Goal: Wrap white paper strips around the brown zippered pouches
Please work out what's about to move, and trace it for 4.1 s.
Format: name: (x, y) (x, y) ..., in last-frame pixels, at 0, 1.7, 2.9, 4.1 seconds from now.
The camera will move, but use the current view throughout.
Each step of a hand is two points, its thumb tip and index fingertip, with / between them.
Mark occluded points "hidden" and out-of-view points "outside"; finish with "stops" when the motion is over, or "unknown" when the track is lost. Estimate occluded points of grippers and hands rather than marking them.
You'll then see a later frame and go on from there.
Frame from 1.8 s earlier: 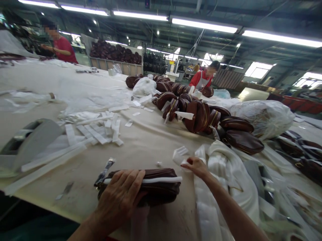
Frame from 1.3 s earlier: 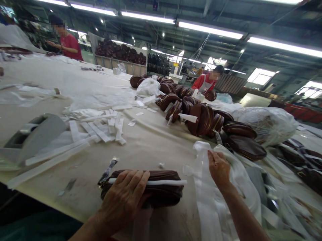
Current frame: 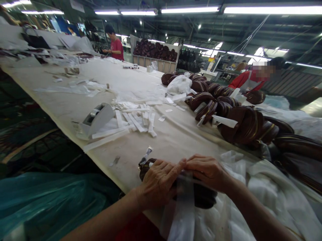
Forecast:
brown zippered pouch: (179, 184) (185, 170) (184, 179) (185, 174)
narrow white paper strip: hidden (200, 138) (195, 155) hidden
wide white paper strip: (185, 201) (182, 153) (186, 171) (186, 171)
left hand: (180, 183)/(186, 160) (187, 150)/(179, 147) (186, 157)/(181, 157) (176, 196)/(187, 187)
right hand: (188, 169)/(182, 174) (180, 196)/(175, 199) (197, 157)/(196, 159) (201, 201)/(186, 189)

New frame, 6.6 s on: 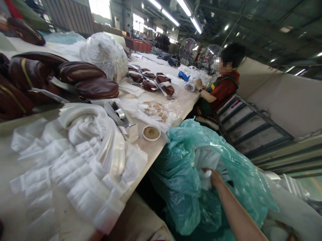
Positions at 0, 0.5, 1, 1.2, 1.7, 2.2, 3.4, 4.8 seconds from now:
long white paper strip: hidden hidden (135, 197) outside hidden hidden outside hidden

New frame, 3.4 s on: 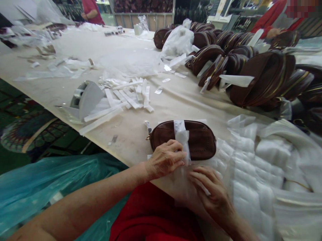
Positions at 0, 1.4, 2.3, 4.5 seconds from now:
wide white paper strip: (181, 136) (180, 136) (177, 127) (188, 132)
long white paper strip: (186, 167) (183, 161) (155, 154) (189, 157)
left hand: (184, 161)/(183, 157) (181, 160)/(185, 156) (184, 150)/(185, 147) (182, 147)/(194, 141)
right hand: (199, 181)/(188, 175) (200, 170)/(189, 170) (182, 133)/(181, 138) outside

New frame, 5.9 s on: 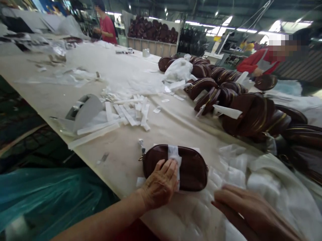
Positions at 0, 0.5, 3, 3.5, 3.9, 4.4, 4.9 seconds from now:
brown zippered pouch: (307, 163) hidden (311, 166) (259, 174) (187, 186) (185, 192) (178, 187)
right hand: (206, 194)/(211, 205) (172, 154)/(176, 156) outside unknown

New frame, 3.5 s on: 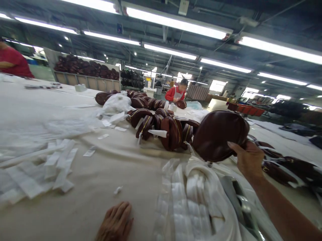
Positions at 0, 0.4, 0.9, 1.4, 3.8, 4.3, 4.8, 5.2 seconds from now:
brown zippered pouch: (191, 179) outside outside outside hidden hidden hidden hidden
brown zippered pouch: (145, 127) (145, 127) (145, 127) (145, 127) (143, 130) (123, 176) (114, 217) (101, 237)
left hand: (128, 215)/(132, 205) outside outside outside unknown

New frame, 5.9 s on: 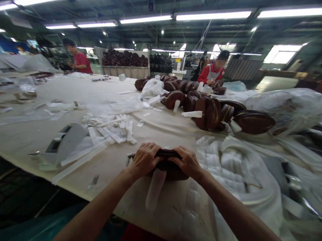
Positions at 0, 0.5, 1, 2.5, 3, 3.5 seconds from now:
narrow white paper strip: hidden hidden (134, 126) (160, 152) (165, 155) (166, 155)
left hand: (160, 156)/(160, 152) (134, 137)/(134, 137) (131, 132)/(130, 135) (167, 165)/(169, 150) (163, 158)/(165, 147) (161, 158)/(165, 150)
right hand: (168, 157)/(169, 154) (170, 160)/(170, 155) (170, 162)/(170, 155) (180, 159)/(173, 158) (200, 156)/(198, 153) (197, 151)/(200, 154)

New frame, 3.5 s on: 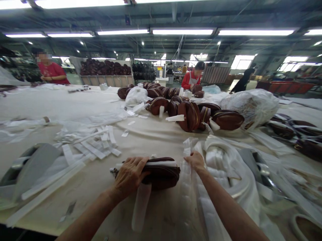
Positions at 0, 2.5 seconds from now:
brown zippered pouch: (148, 174) (161, 181)
narrow white paper strip: (151, 164) (155, 153)
wide white paper strip: (186, 184) (161, 219)
left hand: (146, 168)/(149, 159) (161, 161)/(159, 164)
right hand: (184, 154)/(187, 156) (167, 232)/(172, 238)

